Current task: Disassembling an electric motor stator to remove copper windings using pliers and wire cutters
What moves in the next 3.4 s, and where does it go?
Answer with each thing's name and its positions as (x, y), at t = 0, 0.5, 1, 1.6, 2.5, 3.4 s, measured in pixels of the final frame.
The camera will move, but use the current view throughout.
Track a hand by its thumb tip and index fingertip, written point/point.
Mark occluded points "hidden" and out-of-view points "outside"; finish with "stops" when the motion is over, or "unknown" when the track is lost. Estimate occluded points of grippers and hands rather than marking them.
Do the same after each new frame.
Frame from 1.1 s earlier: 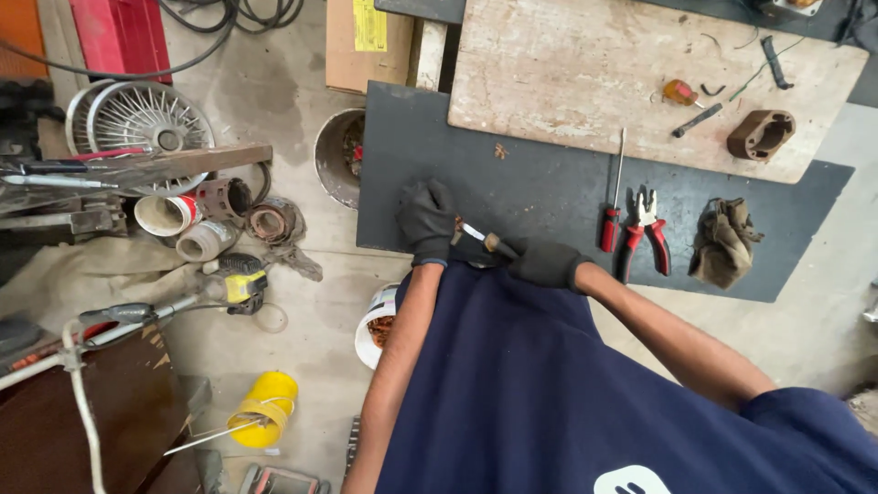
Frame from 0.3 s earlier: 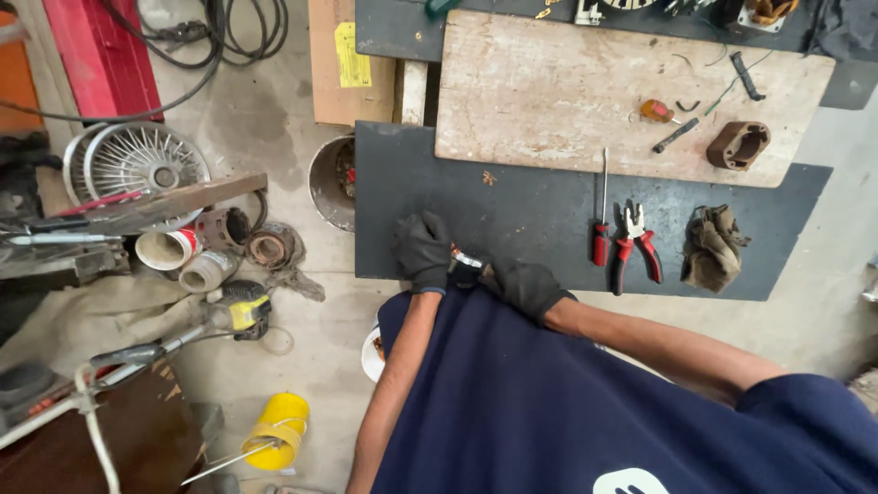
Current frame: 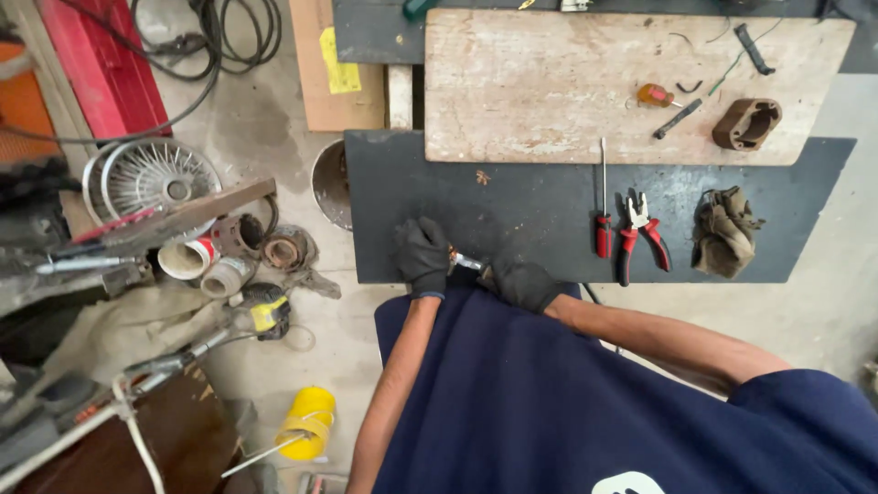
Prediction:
cutting tool with silver blade and dark handle: (481, 269) (475, 270) (478, 269) (480, 264) (485, 268) (439, 276)
small stator with copper windings: (450, 257) (449, 255) (451, 255) (447, 257) (447, 262) (425, 252)
left hand: (421, 221)/(424, 238) (424, 223)/(424, 238) (423, 222)/(425, 238) (417, 221)/(422, 239) (423, 219)/(422, 233) (429, 255)/(441, 242)
right hand: (486, 285)/(492, 260) (488, 274)/(493, 258) (488, 274)/(495, 263) (484, 279)/(484, 247) (484, 289)/(491, 257) (422, 271)/(418, 267)

